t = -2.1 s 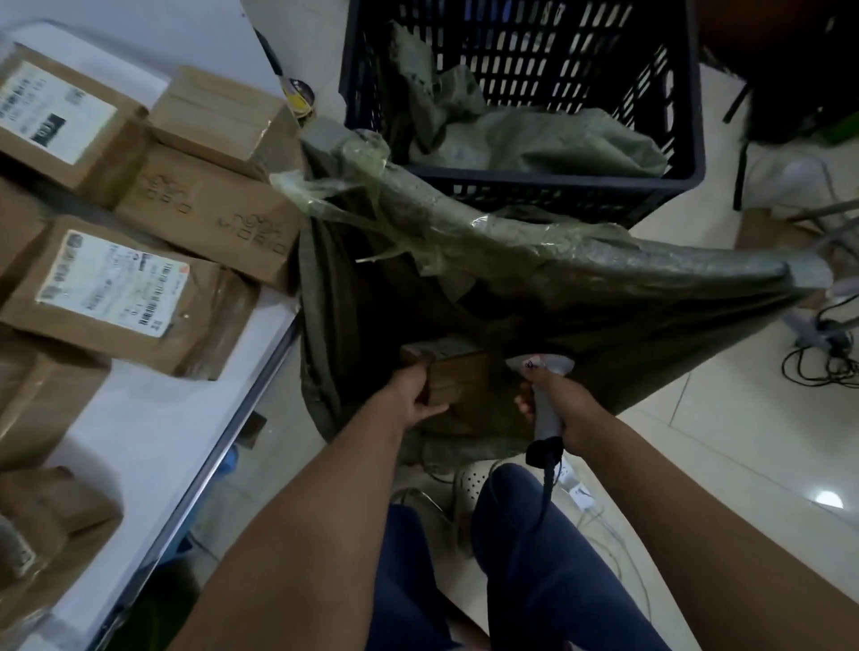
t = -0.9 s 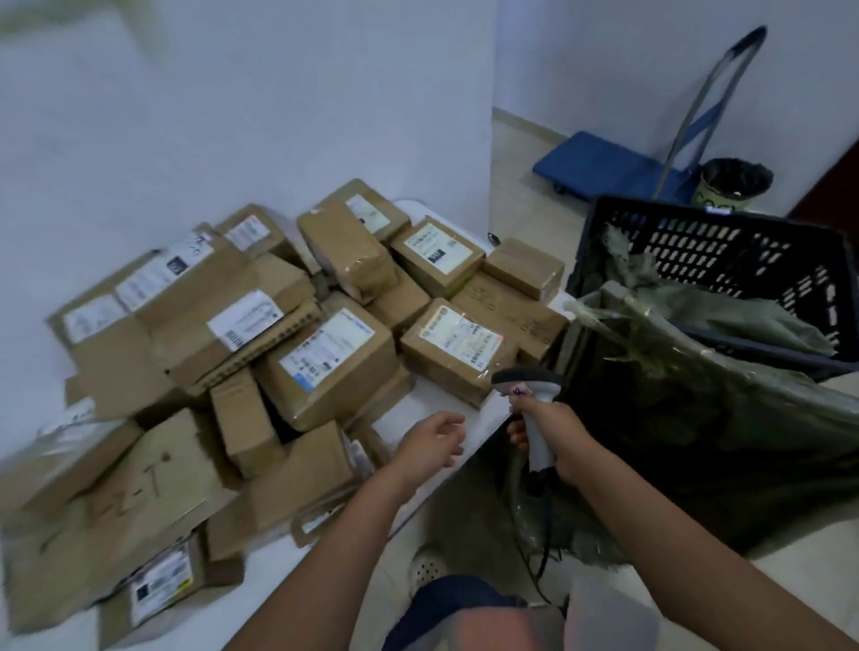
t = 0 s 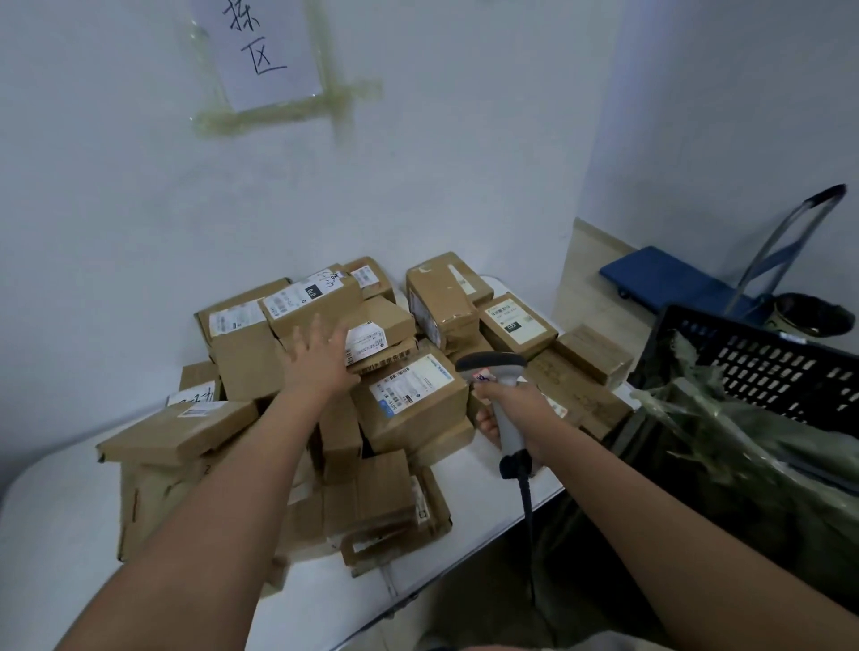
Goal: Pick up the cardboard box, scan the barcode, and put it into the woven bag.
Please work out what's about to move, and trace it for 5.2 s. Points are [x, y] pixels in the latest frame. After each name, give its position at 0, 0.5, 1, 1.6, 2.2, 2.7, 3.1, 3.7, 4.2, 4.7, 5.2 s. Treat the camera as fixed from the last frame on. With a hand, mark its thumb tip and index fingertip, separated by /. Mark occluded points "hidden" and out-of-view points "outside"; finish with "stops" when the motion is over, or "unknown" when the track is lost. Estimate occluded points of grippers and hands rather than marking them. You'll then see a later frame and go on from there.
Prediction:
gray handheld barcode scanner: [501, 399] [480, 384] [517, 347] [580, 346] [571, 346] [588, 363] [726, 500] [809, 633] [828, 640] [704, 523] [520, 374]
flat cardboard box with blue-and-white label: [360, 332] [362, 316] [428, 316] [485, 375] [483, 378] [498, 387] [597, 490] [660, 607] hidden hidden hidden
left hand: [357, 376]/[343, 319] [325, 339]/[324, 318] [384, 302]/[388, 305] [444, 338]/[439, 340] [445, 338]/[440, 343] [459, 349]/[455, 353] [559, 449]/[563, 443] [639, 581]/[632, 590] [670, 587]/[659, 590] [597, 509]/[597, 509] [439, 348]/[451, 339]
right hand: [474, 389]/[477, 403] [454, 374]/[457, 386] [491, 338]/[493, 349] [547, 341]/[551, 353] [544, 343]/[544, 353] [561, 361]/[566, 369] [695, 475]/[695, 492] [777, 595]/[781, 617] [796, 603]/[798, 623] [676, 497]/[674, 515] [495, 359]/[498, 372]

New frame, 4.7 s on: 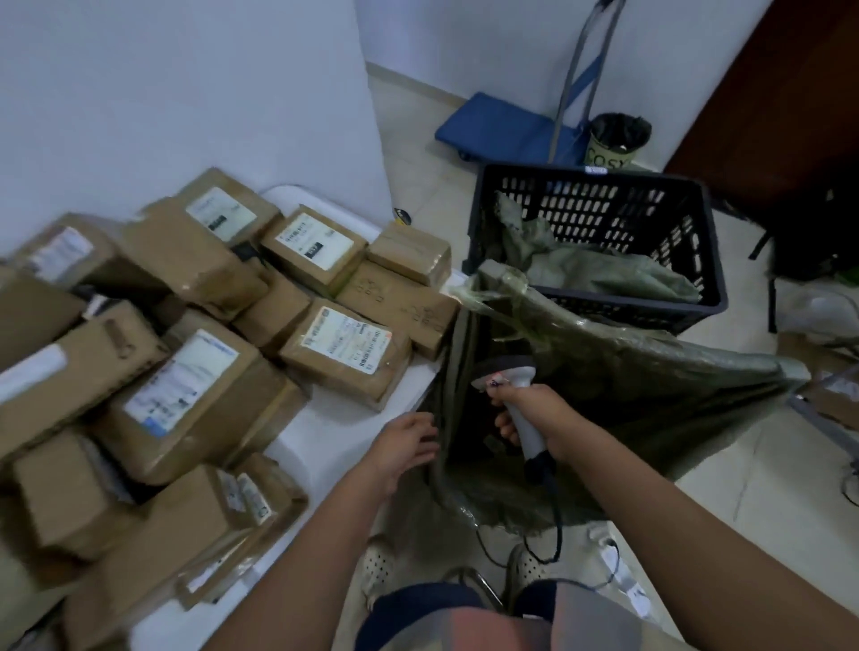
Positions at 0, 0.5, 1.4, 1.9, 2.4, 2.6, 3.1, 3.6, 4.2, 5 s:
gray handheld barcode scanner: [517, 404] [271, 335] [234, 316] [291, 323] [251, 340] [245, 346] [238, 342] [371, 344] [607, 460] [623, 455]
flat cardboard box with striped edge and printed symbols: [64, 378] [64, 378] [33, 300] [162, 320] [180, 352] [177, 355] [182, 347] [248, 374] [473, 479] hidden
left hand: [429, 425]/[433, 419] [144, 342]/[162, 321] outside [104, 317]/[120, 305] [132, 327]/[128, 304] [131, 328]/[130, 307] [135, 323]/[136, 304] [210, 348]/[213, 343] [463, 473]/[461, 473] [545, 458]/[544, 461]
right hand: [489, 390]/[492, 406] [230, 329]/[247, 341] [191, 316]/[210, 327] [243, 326]/[264, 330] [231, 372]/[240, 353] [235, 376]/[237, 360] [232, 378]/[232, 360] [343, 360]/[352, 363] [584, 436]/[586, 453] [601, 432]/[602, 450]

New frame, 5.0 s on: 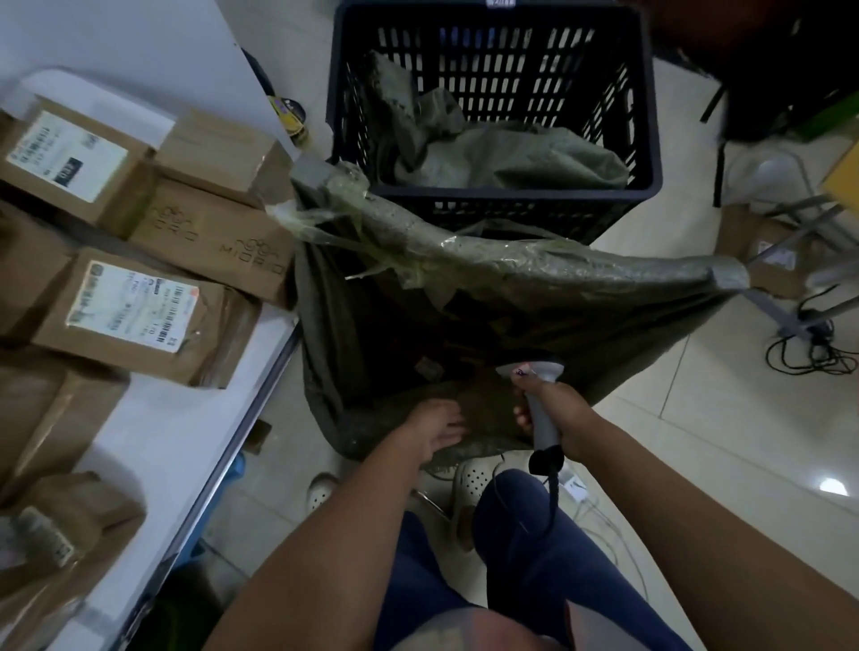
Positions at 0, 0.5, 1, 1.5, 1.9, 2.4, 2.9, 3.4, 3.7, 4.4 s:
gray handheld barcode scanner: [538, 400] [376, 363] outside outside outside outside outside outside outside outside
oblong cardboard box with 070 label and handwriting: outside outside outside outside outside outside [2, 402] [50, 441] [29, 438] [24, 431]
left hand: [458, 407]/[460, 407] [301, 393]/[310, 382] outside outside outside outside outside outside outside outside
right hand: [513, 376]/[515, 395] [337, 341]/[339, 362] outside outside outside outside outside outside outside outside

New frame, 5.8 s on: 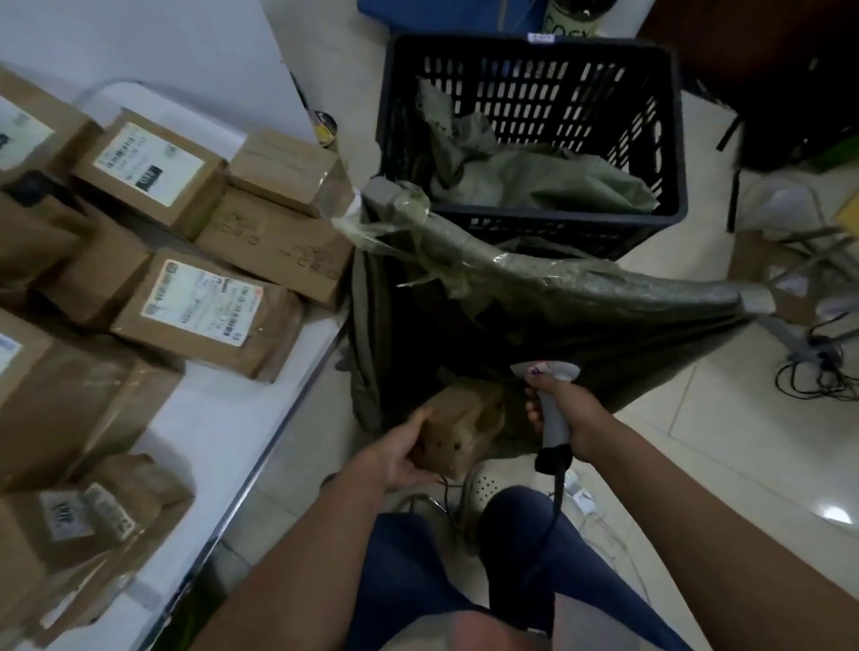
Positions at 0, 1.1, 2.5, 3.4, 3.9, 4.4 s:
gray handheld barcode scanner: [550, 400] [528, 411] [138, 312] [315, 324] [276, 342] [220, 332]
oblong cardboard box with 070 label and handwriting: [459, 427] [447, 390] hidden hidden hidden hidden
taped cardboard box with large white label and orange logo: [208, 311] [208, 311] [208, 311] [217, 308] [212, 328] [215, 330]
left hand: [439, 404]/[443, 433] [409, 390]/[414, 392] outside/[1, 356] [260, 367]/[216, 322] [225, 413]/[240, 381] [224, 417]/[241, 374]
right hand: [528, 378]/[527, 396] [503, 397]/[504, 410] [87, 308]/[118, 318] [277, 317]/[284, 338] [234, 349]/[257, 359] [185, 353]/[217, 360]

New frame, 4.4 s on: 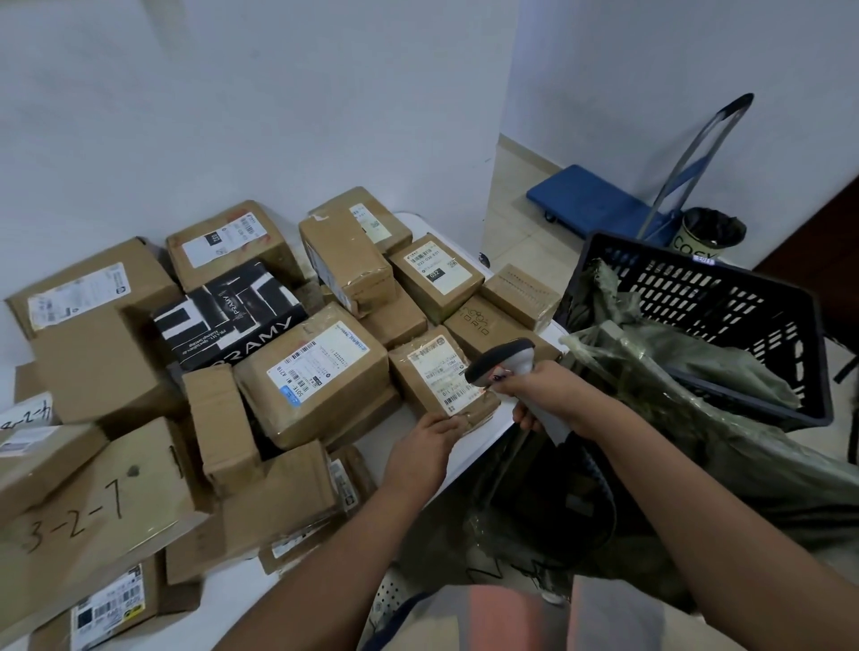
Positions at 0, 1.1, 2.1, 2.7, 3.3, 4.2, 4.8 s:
gray handheld barcode scanner: [518, 380] [520, 377] [515, 410] [518, 419] [570, 428] [737, 543] [717, 543]
taped cardboard box with large white label and orange logo: [443, 380] [443, 379] [452, 381] [444, 401] [457, 418] [604, 529] [591, 504]
left hand: [443, 444]/[464, 416] [443, 447]/[461, 417] [443, 406]/[415, 387] [436, 417]/[439, 433] [437, 442]/[443, 449] [599, 503]/[588, 536] [583, 508]/[576, 520]
right hand: [494, 385]/[503, 397] [498, 385]/[507, 397] [487, 400]/[486, 407] [491, 409]/[490, 414] [547, 412]/[542, 416] [714, 514]/[711, 524] [693, 517]/[691, 524]

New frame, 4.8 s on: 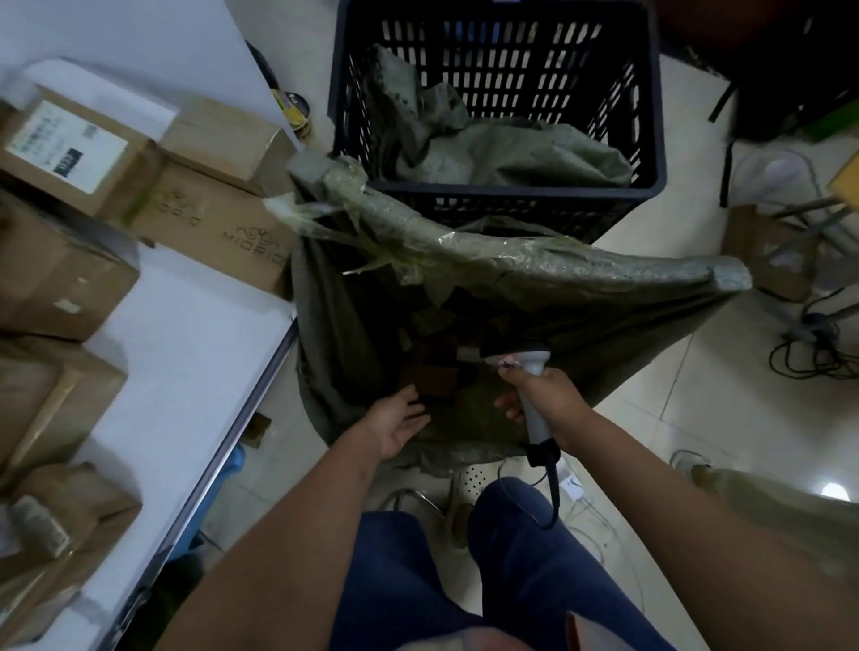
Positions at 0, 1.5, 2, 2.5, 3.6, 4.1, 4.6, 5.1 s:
gray handheld barcode scanner: [530, 389] outside outside outside outside outside outside outside
left hand: [415, 387]/[420, 397] outside unknown
right hand: [503, 370]/[503, 378] outside outside outside outside outside outside outside

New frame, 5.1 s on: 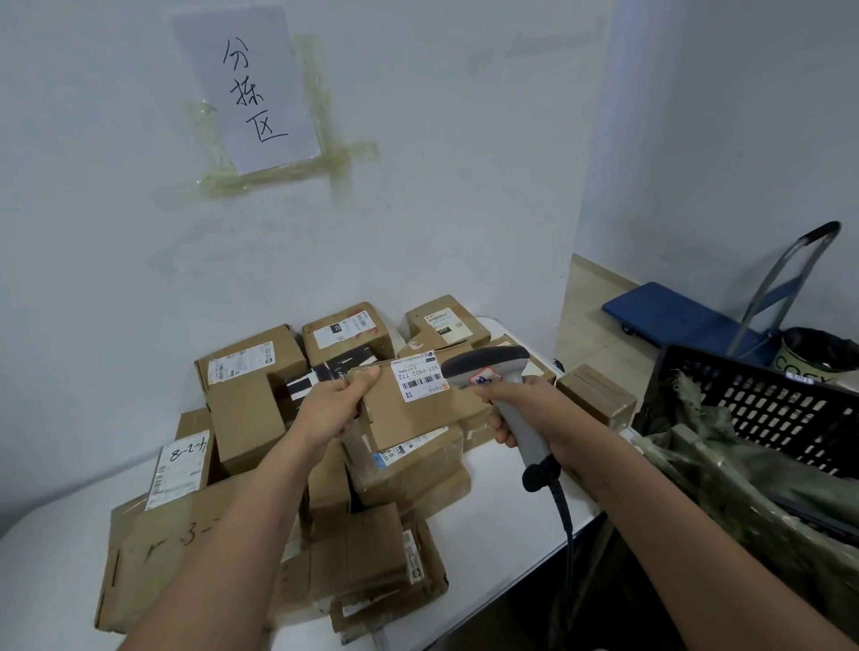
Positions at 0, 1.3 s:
gray handheld barcode scanner: [507, 399] [539, 416]
flat cardboard box with white label folded over its edge: [423, 399] [458, 424]
left hand: [376, 366]/[379, 396] [414, 387]/[408, 422]
right hand: [475, 390]/[484, 403] [509, 404]/[514, 418]

